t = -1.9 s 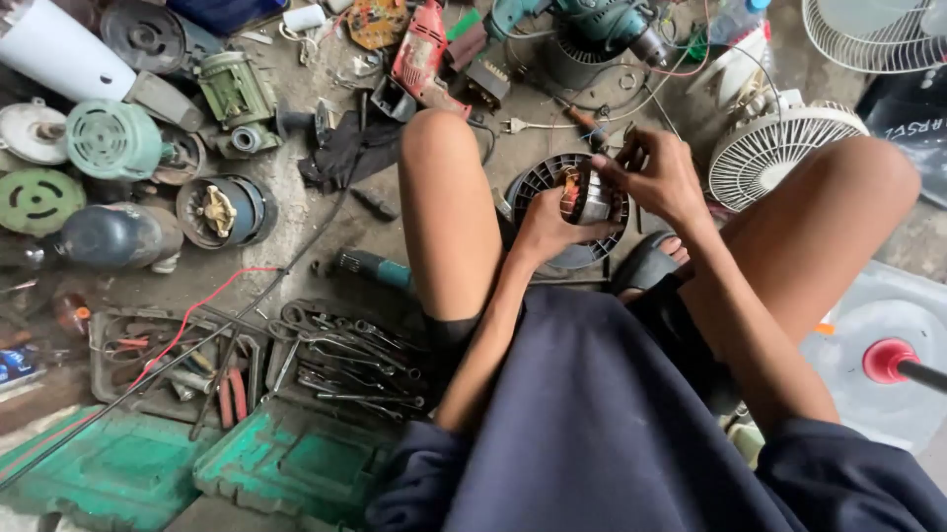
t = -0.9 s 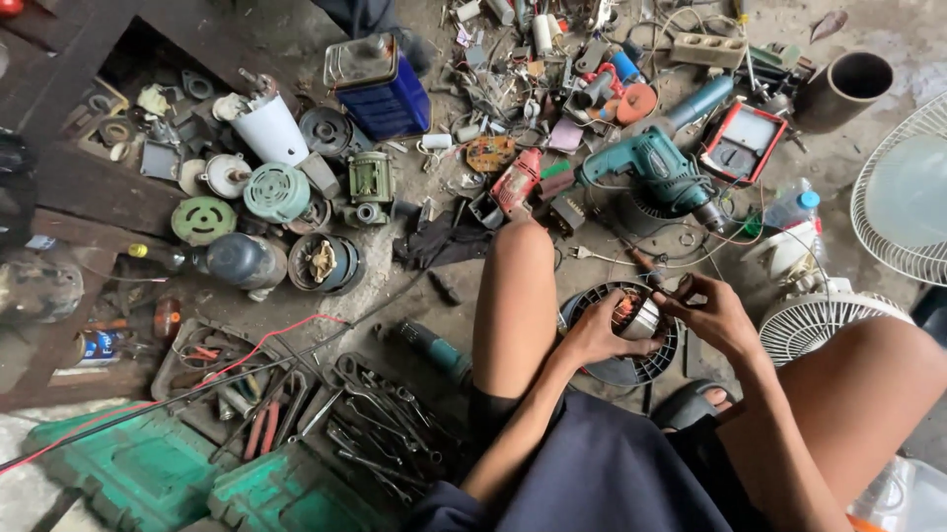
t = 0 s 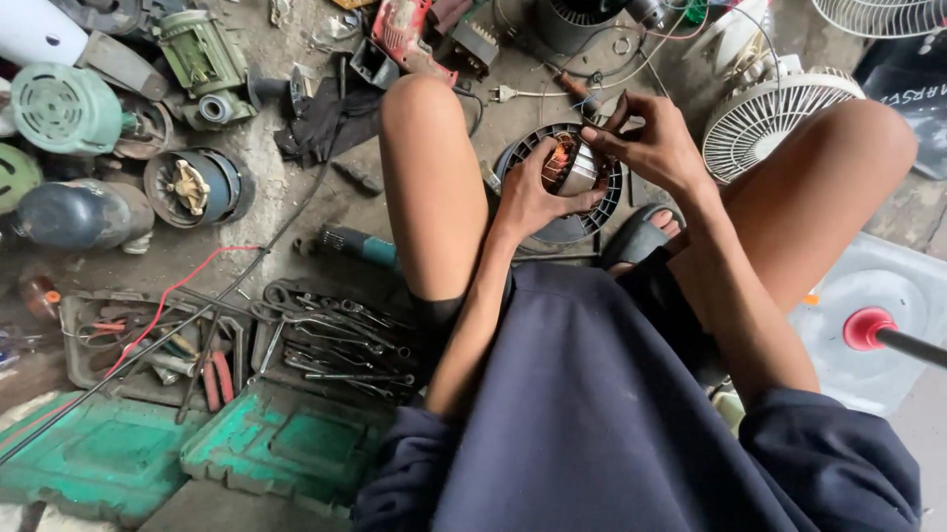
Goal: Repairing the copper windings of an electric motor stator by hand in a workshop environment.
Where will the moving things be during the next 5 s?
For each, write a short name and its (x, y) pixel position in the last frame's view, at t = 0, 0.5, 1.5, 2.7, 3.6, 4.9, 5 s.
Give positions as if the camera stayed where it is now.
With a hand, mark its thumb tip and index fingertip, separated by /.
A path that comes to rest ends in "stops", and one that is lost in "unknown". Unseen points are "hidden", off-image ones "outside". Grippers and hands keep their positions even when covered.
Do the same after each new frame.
motor stator with copper windings: (571, 166) (570, 166) (567, 167) (570, 173) (579, 168) (591, 192) (594, 192)
left hand: (602, 198)/(568, 157) (600, 200)/(570, 157) (592, 194)/(567, 157) (594, 201)/(570, 149) (607, 188)/(575, 173) (617, 205)/(585, 193) (622, 207)/(589, 195)
right hand: (588, 138)/(611, 138) (600, 153)/(625, 145) (586, 146)/(609, 135) (576, 139)/(595, 122) (582, 136)/(607, 146) (602, 145)/(621, 134) (606, 147)/(617, 144)

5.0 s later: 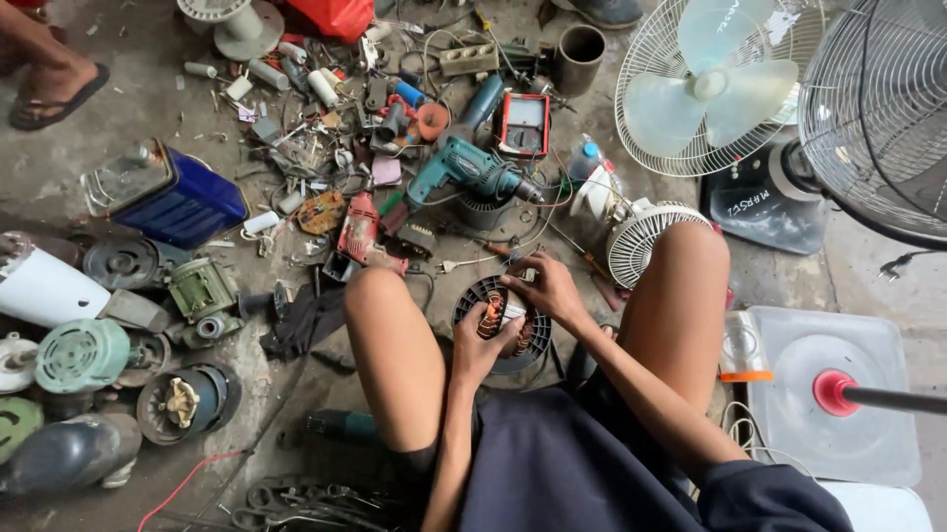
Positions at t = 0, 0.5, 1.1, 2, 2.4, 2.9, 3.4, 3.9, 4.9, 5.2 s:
motor stator with copper windings: (503, 315) (509, 317) (491, 304) (487, 310) (488, 321) (484, 307) (480, 305) (483, 305) (484, 303) (488, 297)
left hand: (525, 320)/(502, 319) (529, 315)/(502, 327) (506, 315)/(497, 312) (505, 340)/(488, 305) (515, 343)/(489, 318) (506, 330)/(486, 307) (505, 326)/(488, 293) (511, 328)/(494, 307) (509, 330)/(491, 310) (511, 324)/(495, 293)
right hand: (502, 281)/(511, 278) (518, 294)/(517, 293) (511, 299)/(505, 290) (503, 321)/(484, 304) (495, 300)/(486, 296) (510, 261)/(499, 257) (492, 288)/(499, 284) (491, 303)/(508, 299) (506, 299)/(516, 287) (504, 294)/(519, 286)

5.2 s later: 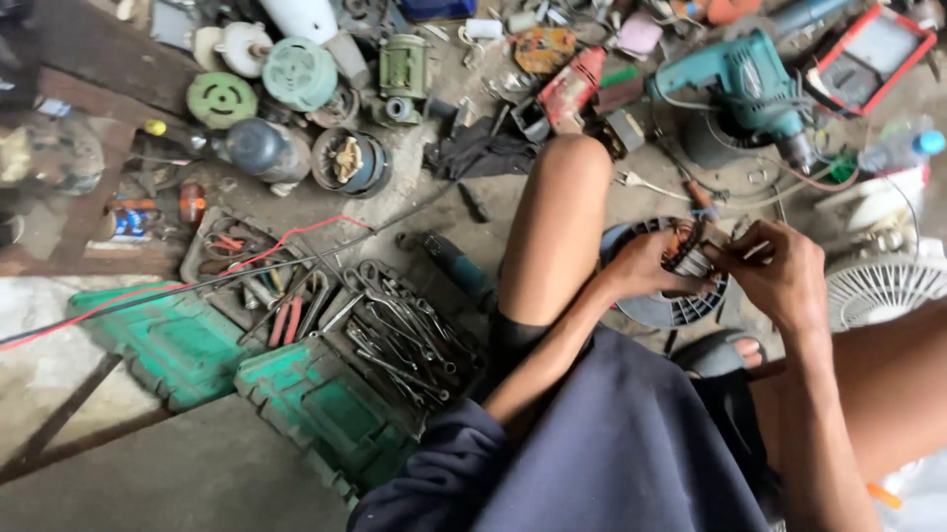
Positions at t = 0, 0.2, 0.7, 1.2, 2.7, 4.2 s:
motor stator with copper windings: (697, 250) (684, 246) (687, 252) (684, 252) (681, 256) (675, 273)
left hand: (704, 291)/(706, 249) (705, 289)/(696, 253) (700, 290)/(689, 249) (697, 292)/(696, 244) (694, 294)/(682, 259) (678, 299)/(674, 271)
right hand: (716, 257)/(740, 259) (700, 251)/(722, 246) (704, 254)/(734, 255) (691, 251)/(721, 258) (705, 243)/(736, 244) (707, 258)/(695, 246)

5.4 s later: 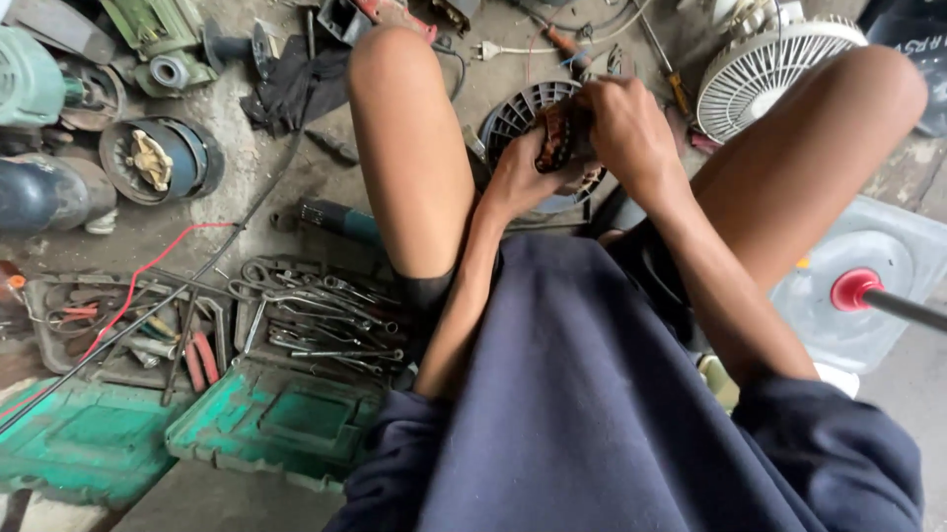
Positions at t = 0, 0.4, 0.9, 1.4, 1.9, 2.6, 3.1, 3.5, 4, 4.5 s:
motor stator with copper windings: (565, 137) (565, 137) (570, 137) (571, 133) (574, 132) (578, 135) (579, 136) (584, 131) (585, 139) (590, 138)
right hand: (604, 109)/(584, 102) (604, 117)/(583, 106) (597, 105)/(585, 105) (597, 114)/(586, 100) (606, 111)/(586, 108) (619, 138)/(591, 108) (613, 156)/(590, 117) (628, 144)/(604, 113) (623, 148)/(599, 107) (631, 152)/(597, 123)

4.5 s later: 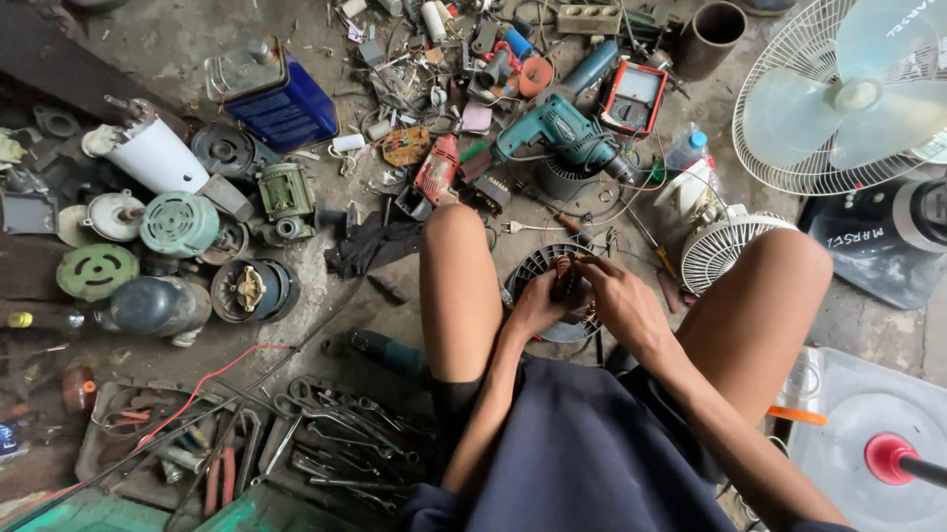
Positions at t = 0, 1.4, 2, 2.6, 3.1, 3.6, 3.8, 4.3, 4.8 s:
left hand: (578, 301)/(571, 293) (605, 311)/(573, 290) (604, 313)/(574, 292) (600, 314)/(574, 289) (597, 305)/(571, 283) (583, 313)/(566, 287) (588, 315)/(566, 292) (585, 313)/(565, 287) (592, 320)/(570, 300)
right hand: (601, 289)/(575, 269) (617, 274)/(586, 276) (607, 270)/(580, 276) (603, 270)/(576, 277) (604, 275)/(571, 280) (586, 270)/(576, 260) (580, 271)/(574, 253) (566, 278)/(588, 274) (578, 272)/(596, 270)

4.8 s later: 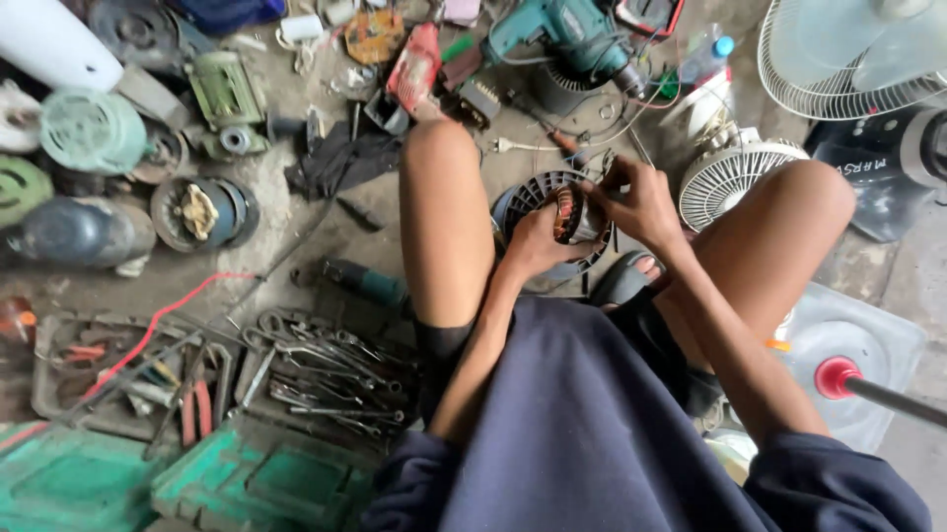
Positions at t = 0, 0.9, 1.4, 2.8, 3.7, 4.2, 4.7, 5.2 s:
right hand: (586, 191)/(606, 189) (585, 207)/(593, 202) (587, 218)/(606, 215) (580, 190)/(601, 192) (569, 207)/(589, 209) (575, 208)/(603, 213) (573, 190)/(601, 192) (566, 217)/(590, 221)

